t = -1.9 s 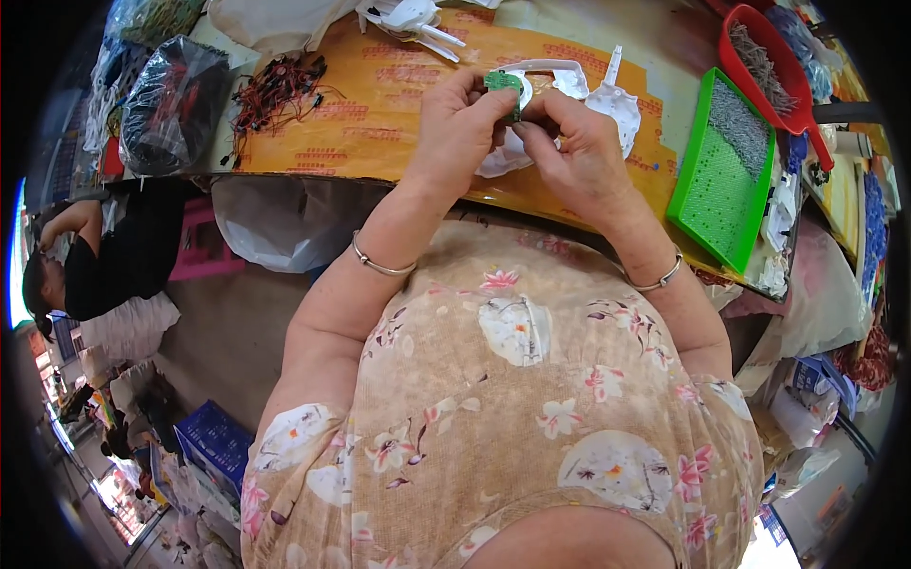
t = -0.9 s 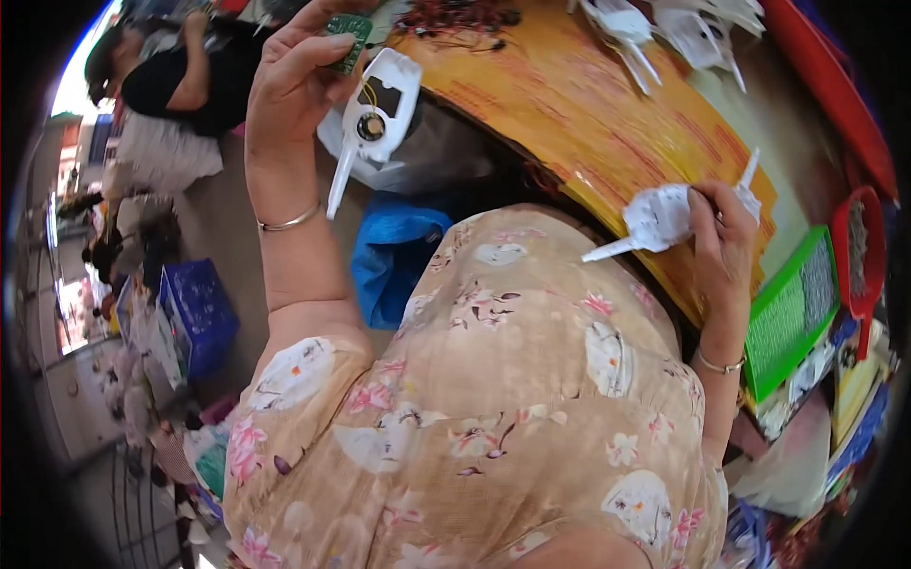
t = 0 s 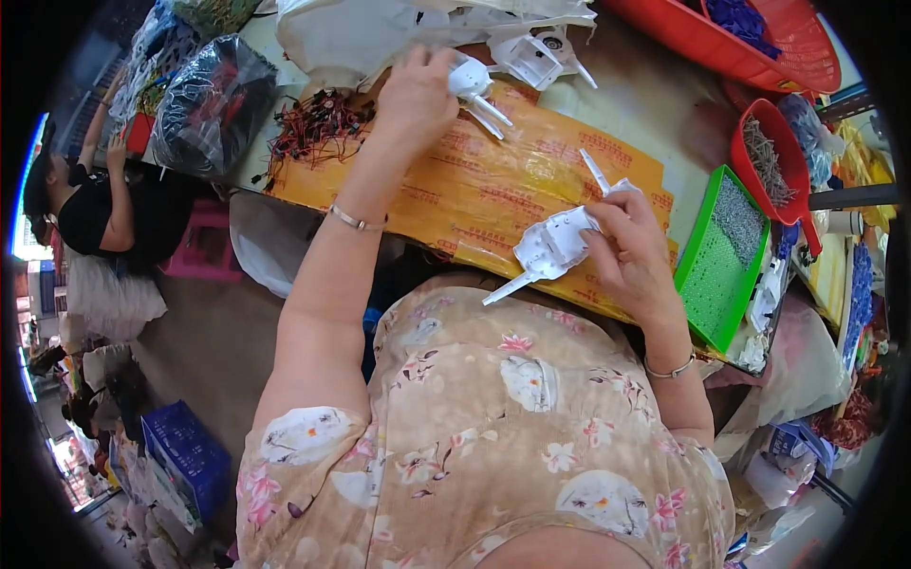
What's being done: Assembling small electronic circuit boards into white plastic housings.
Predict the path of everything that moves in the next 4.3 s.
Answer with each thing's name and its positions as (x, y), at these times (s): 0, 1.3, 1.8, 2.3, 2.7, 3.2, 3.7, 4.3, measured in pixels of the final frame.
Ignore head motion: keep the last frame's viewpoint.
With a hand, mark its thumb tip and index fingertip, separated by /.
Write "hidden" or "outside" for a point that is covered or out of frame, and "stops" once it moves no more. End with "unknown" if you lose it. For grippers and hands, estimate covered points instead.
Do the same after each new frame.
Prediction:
white front housing with speaker and green circuit board: (468, 88) (477, 181) (482, 193) (466, 210) (467, 222) (475, 231) (480, 217) (245, 218)
white plastic back shell with antenna: (467, 74) (452, 120) (454, 124) (454, 124) (489, 136) (516, 150) (517, 169) (535, 166)
left hand: (446, 87)/(448, 58) (427, 100)/(413, 83) (455, 163)/(447, 149) (472, 178)/(466, 161) (471, 186)/(481, 182) (483, 199)/(493, 188) (462, 200)/(470, 191) (247, 214)/(249, 208)
right hand: (594, 237)/(594, 220) (529, 202)/(536, 192) (496, 147)/(497, 138) (484, 191)/(470, 191) (503, 186)/(471, 157) (499, 192)/(497, 181) (518, 171)/(519, 178) (550, 140)/(548, 146)

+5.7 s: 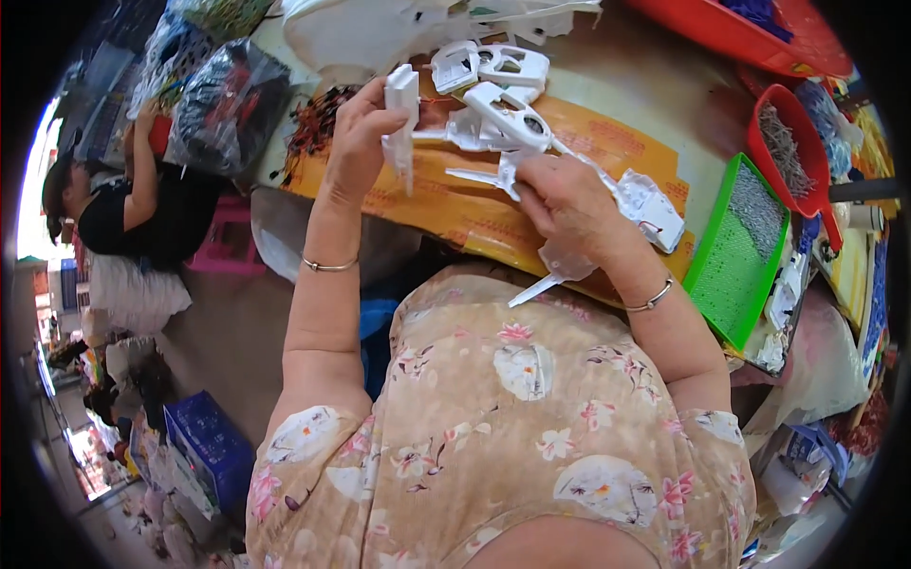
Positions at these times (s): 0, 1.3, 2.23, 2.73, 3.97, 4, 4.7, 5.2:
white plastic back shell with antenna: (517, 172) (648, 188) stops
white front housing with speaker and green circuit board: (403, 111) (705, 121) (626, 151) (594, 132) (602, 196) (601, 196) (593, 254) (290, 195)
white plastic back shell with antenna: (396, 135) (592, 197) (585, 220) (594, 226) (595, 220) (594, 220) (583, 230) (522, 203)
left hand: (405, 111)/(413, 85) (602, 200)/(605, 140) (562, 179)/(583, 151) (591, 209)/(625, 155) (597, 174)/(596, 174) (596, 173)/(595, 172) (581, 216)/(590, 222) (265, 178)/(274, 167)
right hand: (526, 190)/(525, 183) (777, 133)/(674, 88) (651, 151)/(680, 134) (612, 185)/(621, 177) (619, 187)/(623, 176) (618, 189)/(622, 179) (610, 219)/(607, 223) (658, 169)/(655, 173)

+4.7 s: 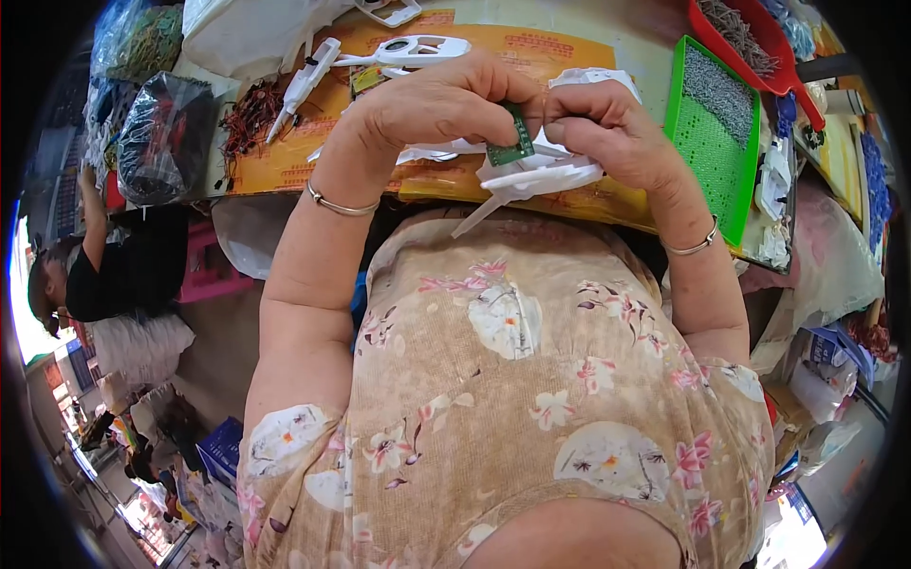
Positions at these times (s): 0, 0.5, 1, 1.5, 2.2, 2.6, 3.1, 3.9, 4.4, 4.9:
white front housing with speaker and green circuit board: (541, 176) (224, 207) hidden hidden hidden hidden hidden hidden hidden hidden
white plastic back shell with antenna: (530, 154) (448, 149) stops
white front housing with speaker and green circuit board: (423, 50) (423, 50) (423, 50) (444, 57) outside (401, 7) (431, 61) (461, 89) (464, 91) (418, 58)
white plastic back shell with antenna: (379, 117) (379, 117) (379, 117) (379, 117) (379, 117) (379, 117) (419, 130) (467, 120) (473, 119) (468, 130)
left hand: (512, 136)/(527, 141) (196, 200)/(202, 186) (226, 205)/(221, 204) (426, 68)/(438, 37) outside outside (410, 15)/(408, 8) (467, 60)/(470, 60) (457, 78)/(467, 66) (447, 84)/(459, 75)
right hand: (552, 133)/(551, 139) (601, 72)/(600, 77) (584, 85)/(586, 87) (579, 130)/(585, 101) (480, 77)/(487, 38) (455, 55)/(450, 20) (485, 54)/(466, 49) (477, 79)/(481, 60) (483, 69)/(478, 52) (471, 80)/(458, 63)

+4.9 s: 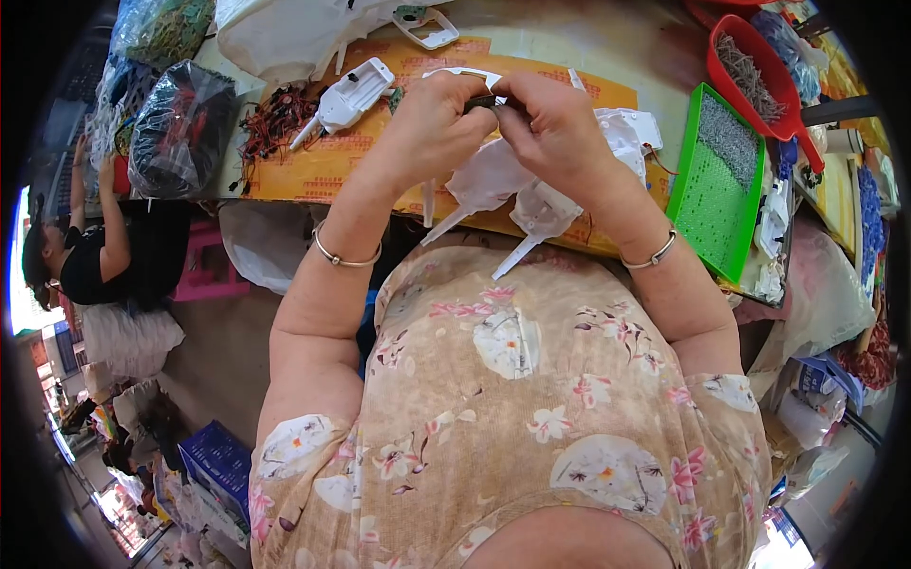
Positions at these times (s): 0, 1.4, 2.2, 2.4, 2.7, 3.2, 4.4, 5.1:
white front housing with speaker and green circuit board: (455, 80) (243, 230) hidden hidden hidden hidden hidden hidden
white plastic back shell with antenna: (498, 156) (539, 129) (546, 121) (531, 124) (546, 119) (572, 110) (572, 110) hidden
white front housing with speaker and green circuit board: (334, 87) (334, 87) (462, 88) (493, 78) (482, 129) (489, 124) (480, 103) (452, 143)
white plastic back shell with antenna: (354, 94) (354, 94) (354, 94) (400, 93) (435, 150) (433, 145) (505, 185) (530, 167)
left hand: (482, 109)/(493, 101) (235, 226)/(236, 218) (408, 98)/(413, 73) (414, 56)/(418, 40) (436, 36)/(470, 38) (461, 31)/(465, 51) (470, 84)/(468, 96) (416, 84)/(423, 107)
right hand: (505, 107)/(494, 90) (549, 90)/(547, 95) (569, 93)/(568, 63) (548, 99)/(543, 71) (506, 102)/(499, 63) (479, 126)/(486, 113) (488, 123)/(479, 122) (507, 103)/(503, 113)

